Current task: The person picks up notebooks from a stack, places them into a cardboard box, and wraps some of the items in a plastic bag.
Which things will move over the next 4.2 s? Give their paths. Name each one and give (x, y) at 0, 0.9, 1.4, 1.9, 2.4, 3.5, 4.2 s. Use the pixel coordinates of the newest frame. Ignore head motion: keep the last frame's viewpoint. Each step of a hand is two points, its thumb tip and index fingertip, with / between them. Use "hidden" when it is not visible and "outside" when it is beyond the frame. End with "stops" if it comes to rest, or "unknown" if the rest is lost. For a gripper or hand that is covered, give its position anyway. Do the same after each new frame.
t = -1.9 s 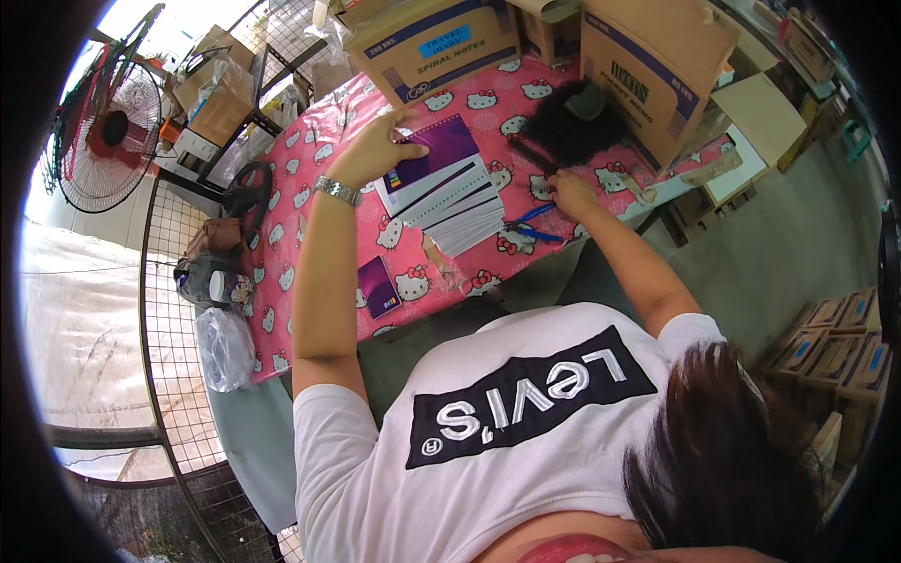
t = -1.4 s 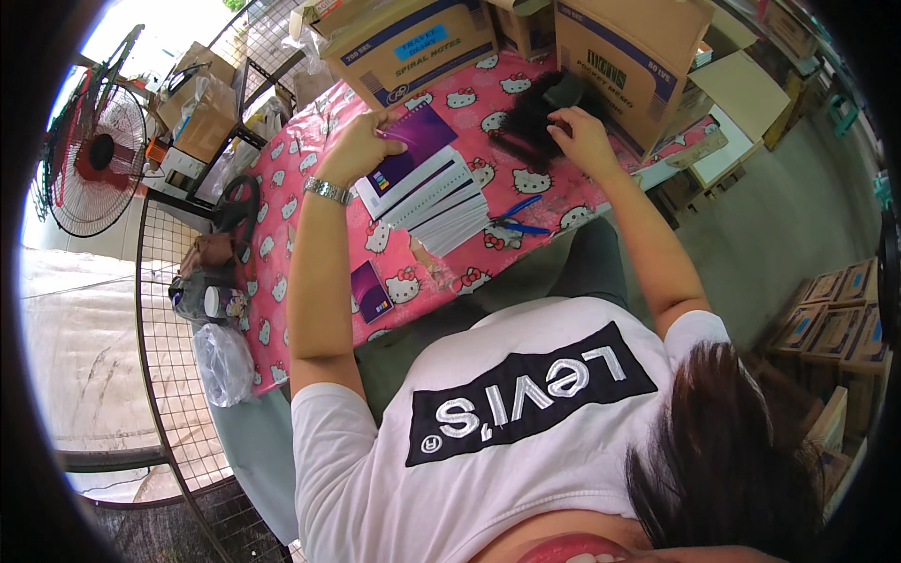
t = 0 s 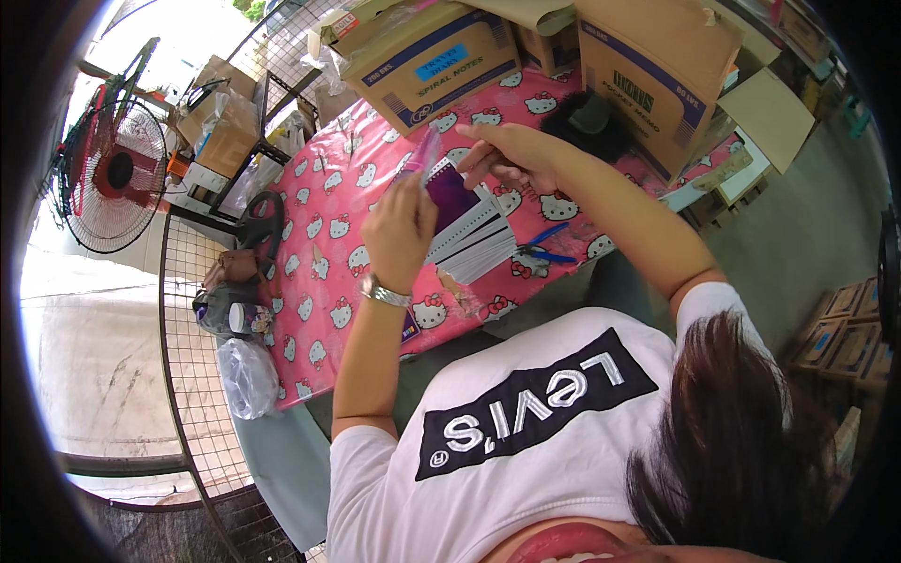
dark green rubber pad: (591, 115) (591, 115) (591, 115) (591, 115) (591, 115) (487, 123) (454, 139)
purple notebook: (420, 162) (441, 178) (443, 190) (447, 193) (442, 193) (451, 191) (441, 195)
black spiral coil: (504, 166) (478, 168) (495, 141) (484, 153) (462, 179) (481, 164) (457, 160)
left hand: (429, 196)/(424, 178) (416, 197)/(405, 161) (434, 181)/(434, 159) (442, 180)/(436, 165) (449, 195)/(442, 177) (461, 180)/(432, 168) (421, 189)/(400, 177)
right hand: (466, 147)/(469, 167) (452, 185)/(451, 146) (483, 151)/(466, 135) (491, 157)/(467, 148) (471, 183)/(454, 158) (504, 130)/(491, 118) (481, 135)/(478, 125)

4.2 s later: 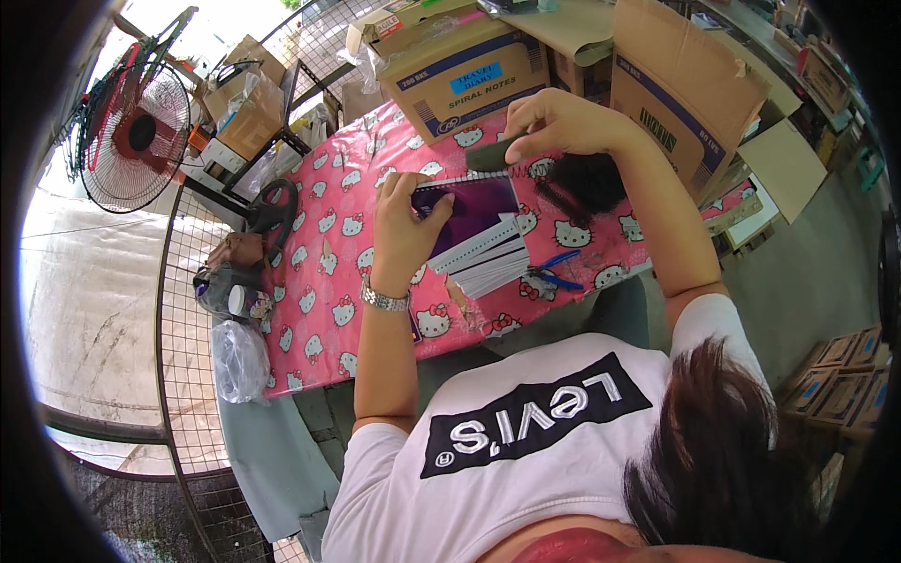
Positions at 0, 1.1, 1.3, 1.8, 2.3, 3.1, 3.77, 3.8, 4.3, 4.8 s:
blue-handled pliers: (550, 272) (550, 272) (550, 272) (562, 255) (435, 228) (552, 282) (555, 271) stops
dark green rubber pad: (490, 156) (471, 142) (603, 133) (618, 142) stops
purple notebook: (467, 208) (460, 209) (458, 182) (438, 197) (428, 179) (396, 319) (392, 314) (412, 320) stops
purple notebook: hidden hidden (445, 229) (445, 229) (445, 229) (445, 229) (445, 229) (445, 229) (465, 203) (470, 199)
black spiral coil: (486, 176) (461, 175) (458, 158) (459, 158) (460, 159) hidden hidden hidden hidden hidden
left hand: (447, 199)/(429, 185) (442, 194)/(425, 183) (428, 186)/(421, 181) (430, 191)/(424, 184) (430, 209)/(424, 191) (398, 299)/(392, 286) (393, 313)/(382, 302) (389, 306)/(379, 297) (477, 234)/(470, 211) (476, 234)/(470, 211)
right hand: (516, 156)/(513, 146) (495, 138)/(500, 131) (598, 144)/(600, 129) (563, 267)/(563, 237) (469, 246)/(458, 196) (544, 255)/(546, 233) (583, 180)/(576, 167) (584, 179)/(575, 165) (560, 182)/(543, 166) (539, 188)/(523, 173)

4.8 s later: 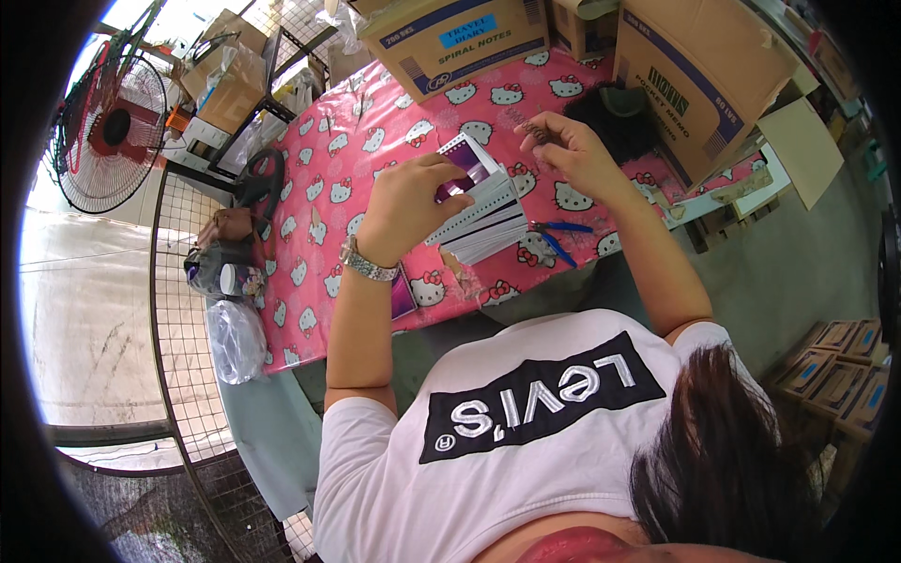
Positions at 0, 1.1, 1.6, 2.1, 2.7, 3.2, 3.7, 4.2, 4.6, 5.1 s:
dark green rubber pad: (624, 101) (624, 101) (624, 101) (624, 101) (624, 101) (624, 101) (624, 101) (612, 97) (497, 130) (485, 119)
purple notebook: (458, 166) (446, 181) (461, 161) (463, 176) (470, 180) (475, 180) (480, 182) (476, 179) (474, 190) (463, 183)
black spiral coil: (542, 137) (496, 147) (516, 173) (538, 131) (506, 128) (500, 138) (498, 143) (518, 164) (522, 163) (492, 149)
left hand: (468, 201)/(461, 176) (435, 164)/(421, 137) (445, 155)/(436, 137) (438, 160)/(431, 145) (457, 158)/(454, 144) (461, 159)/(456, 150) (465, 164)/(464, 139) (461, 160)/(448, 144) (471, 170)/(448, 151) (469, 164)/(443, 142)
right hand: (537, 150)/(520, 133) (479, 169)/(484, 155) (500, 179)/(493, 155) (502, 153)/(489, 114) (505, 135)/(486, 121) (504, 142)/(490, 135) (503, 149)/(485, 122) (597, 99)/(613, 83) (523, 132)/(485, 118) (508, 128)/(463, 119)

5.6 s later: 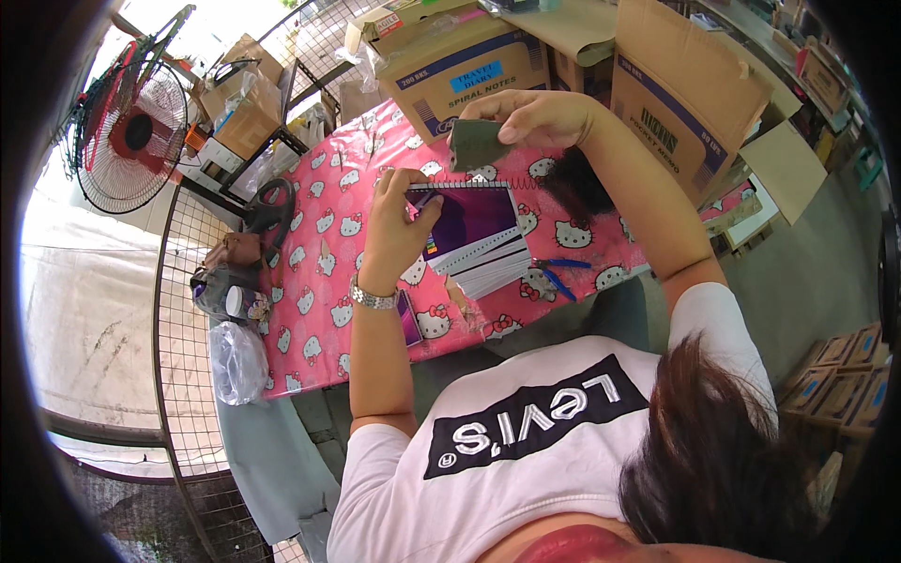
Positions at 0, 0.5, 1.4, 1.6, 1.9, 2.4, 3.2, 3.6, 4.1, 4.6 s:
blue-handled pliers: (555, 272) (555, 272) (569, 241) (482, 220) (434, 235) (412, 248) (536, 254) (558, 255) stops
dark green rubber pad: (477, 144) (452, 163) (622, 147) stops
purple notebook: (467, 217) (465, 219) (470, 189) (465, 205) (463, 175) (413, 174) (393, 317) stops
black spiral coil: (486, 184) (477, 184) (465, 163) (463, 167) (454, 164) (416, 164) hidden hidden hidden hidden
left hand: (436, 200)/(424, 179) (432, 201)/(421, 181) (429, 191)/(427, 180) (432, 195)/(427, 184) (422, 207)/(417, 192) (395, 219)/(385, 201) (375, 324)/(368, 322) (410, 339)/(391, 333) (460, 342)/(435, 322) (481, 360)/(439, 338)
right hand: (492, 159)/(463, 157) (470, 161)/(452, 159) (562, 252)/(569, 223) (507, 238)/(506, 194) (462, 245)/(452, 204) (446, 250)/(434, 212) (550, 253)/(549, 227) (536, 328)/(525, 292) (569, 276)/(564, 248) (569, 280)/(559, 251)

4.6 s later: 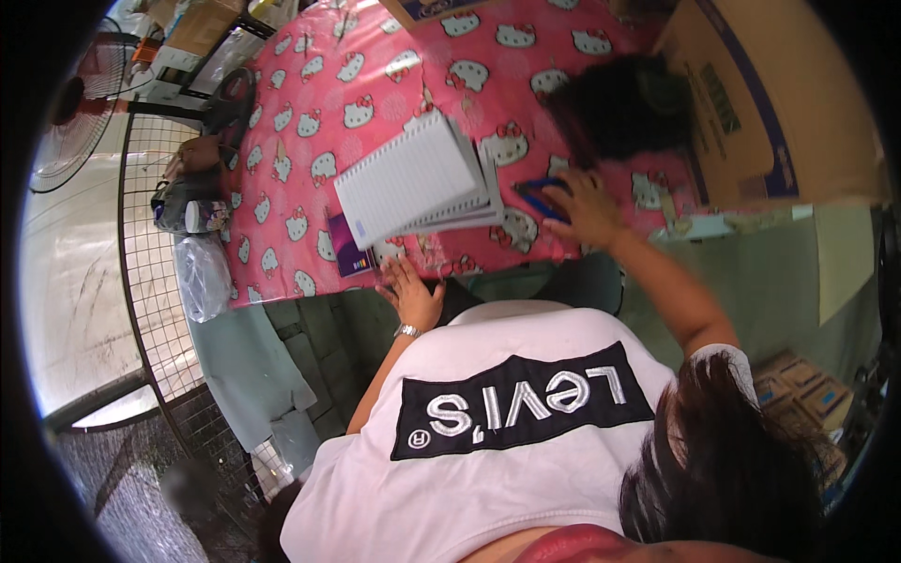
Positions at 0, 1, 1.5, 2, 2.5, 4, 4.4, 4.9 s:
purple notebook cover with pages: (388, 232) (388, 232) (388, 232) (490, 283) (490, 279) (390, 176) (435, 164) (444, 125)
left hand: (441, 284)/(398, 257) (426, 275)/(395, 249) (482, 342)/(449, 344) (494, 384)/(462, 391) (493, 386)/(463, 393) (352, 147)/(363, 115) (422, 188)/(410, 141) (426, 181)/(417, 161)
right hand: (551, 223)/(546, 186) (544, 215)/(537, 174) (554, 271)/(548, 264) (525, 257)/(530, 240) (525, 255)/(530, 239) (426, 94)/(401, 59) (451, 161)/(433, 119) (492, 95)/(491, 75)

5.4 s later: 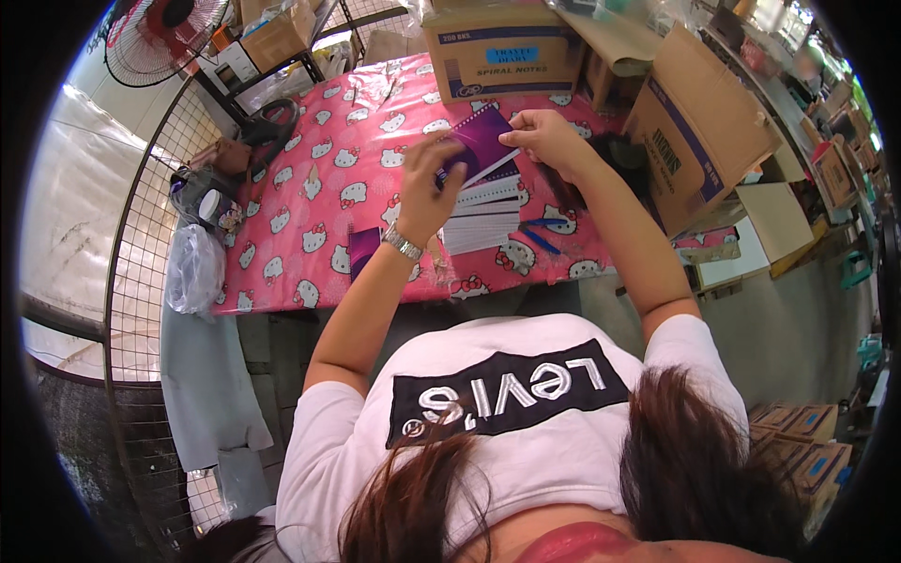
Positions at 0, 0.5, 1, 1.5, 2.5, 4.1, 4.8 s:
dark green rubber pad: (629, 155) (629, 155) (629, 155) (629, 155) (629, 155) (531, 100) (612, 125)
purple notebook cover with pages: (479, 144) (477, 152) (489, 156) (493, 156) (497, 158) (490, 162) (501, 155)
black spiral coil: hidden hidden hidden (572, 154) (534, 129) (546, 153) (559, 147)
left hand: (454, 163)/(446, 141) (452, 146)/(441, 101) (481, 139)/(490, 125) (496, 141)/(495, 128) (495, 143)/(493, 129) (494, 150)/(478, 133) (505, 150)/(493, 128)
right hand: (498, 130)/(507, 137) (481, 162)/(489, 131) (555, 188)/(558, 180) (576, 148)/(570, 139) (525, 134)/(514, 117) (543, 116)/(526, 101) (585, 137)/(599, 115)

